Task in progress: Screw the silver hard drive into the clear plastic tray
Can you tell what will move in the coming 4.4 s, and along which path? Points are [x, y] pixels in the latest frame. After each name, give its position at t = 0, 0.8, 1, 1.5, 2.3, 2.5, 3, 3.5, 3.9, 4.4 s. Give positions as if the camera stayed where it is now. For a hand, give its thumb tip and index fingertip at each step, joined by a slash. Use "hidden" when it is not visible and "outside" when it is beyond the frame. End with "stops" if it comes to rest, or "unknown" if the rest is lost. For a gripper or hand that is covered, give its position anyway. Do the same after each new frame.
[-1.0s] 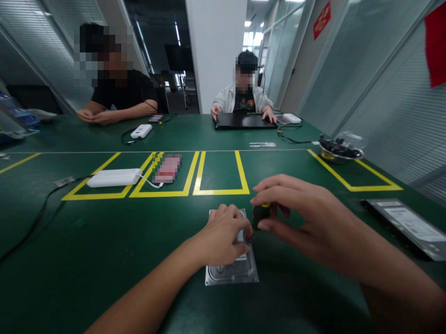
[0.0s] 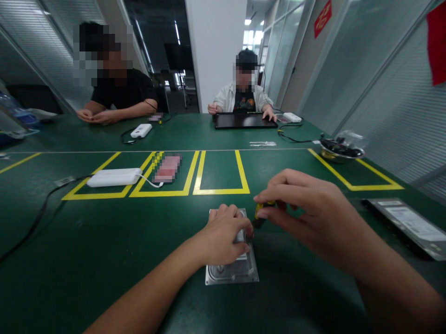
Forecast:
black and yellow screwdriver: [260, 217] [261, 215] [262, 217] [263, 212] [259, 212] [259, 215] [290, 195] [283, 211] [283, 205] [283, 204]
left hand: [248, 248]/[250, 237] [248, 248]/[251, 238] [248, 248]/[251, 237] [247, 247]/[248, 233] [247, 247]/[250, 237] [245, 247]/[248, 237] [212, 231]/[207, 239] [212, 234]/[206, 241] [207, 230]/[205, 238] [211, 231]/[204, 237]
right hand: [267, 210]/[256, 206] [278, 210]/[260, 207] [271, 214]/[265, 210] [255, 212]/[262, 211] [253, 209]/[266, 213] [251, 209]/[266, 213] [280, 197]/[304, 201] [287, 221]/[298, 223] [288, 213]/[296, 216] [287, 213]/[293, 215]

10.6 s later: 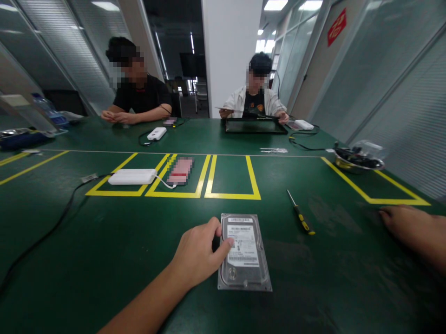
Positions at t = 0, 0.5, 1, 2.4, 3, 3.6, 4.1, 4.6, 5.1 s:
left hand: [229, 238]/[219, 238] [229, 239]/[219, 238] [229, 239]/[218, 238] [238, 260]/[248, 259] [231, 249]/[237, 250] [225, 235]/[228, 238] [225, 234]/[226, 238] [227, 234]/[228, 238] [228, 236]/[232, 238]

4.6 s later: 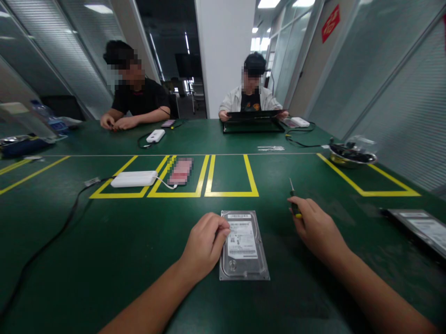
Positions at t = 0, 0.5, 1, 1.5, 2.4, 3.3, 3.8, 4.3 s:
black and yellow screwdriver: [295, 205] [290, 209] [288, 213] [289, 216] [276, 258] [253, 243] [252, 240] [252, 238]
silver hard drive in clear plastic tray: [242, 243] [242, 243] [242, 243] [242, 243] [242, 246] [241, 232] stops
left hand: [226, 229]/[227, 232] [228, 230]/[231, 232] [232, 229]/[234, 232] [222, 243]/[225, 246] [220, 269]/[221, 273] [222, 249]/[222, 254] [223, 256]/[225, 261] [224, 258]/[225, 263]
right hand: [295, 212]/[288, 199] [289, 215]/[285, 202] [286, 219]/[281, 205] [286, 220]/[280, 207] [268, 272]/[263, 265] [249, 262]/[243, 256] stops

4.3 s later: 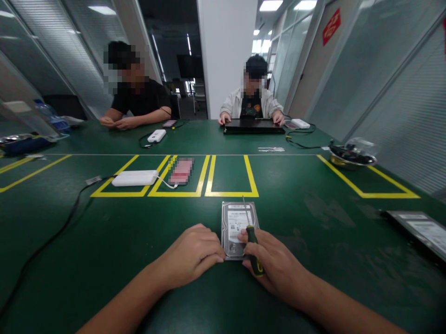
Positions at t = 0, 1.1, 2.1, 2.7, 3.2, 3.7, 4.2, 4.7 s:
black and yellow screwdriver: [252, 238] [252, 239] [272, 212] [253, 219] [234, 230] stops
right hand: [251, 260]/[244, 254] [254, 263]/[243, 255] [273, 222]/[268, 194] [261, 223]/[262, 198] [237, 235]/[237, 215] [233, 235]/[231, 218] [233, 236]/[232, 218] [235, 228]/[236, 212]

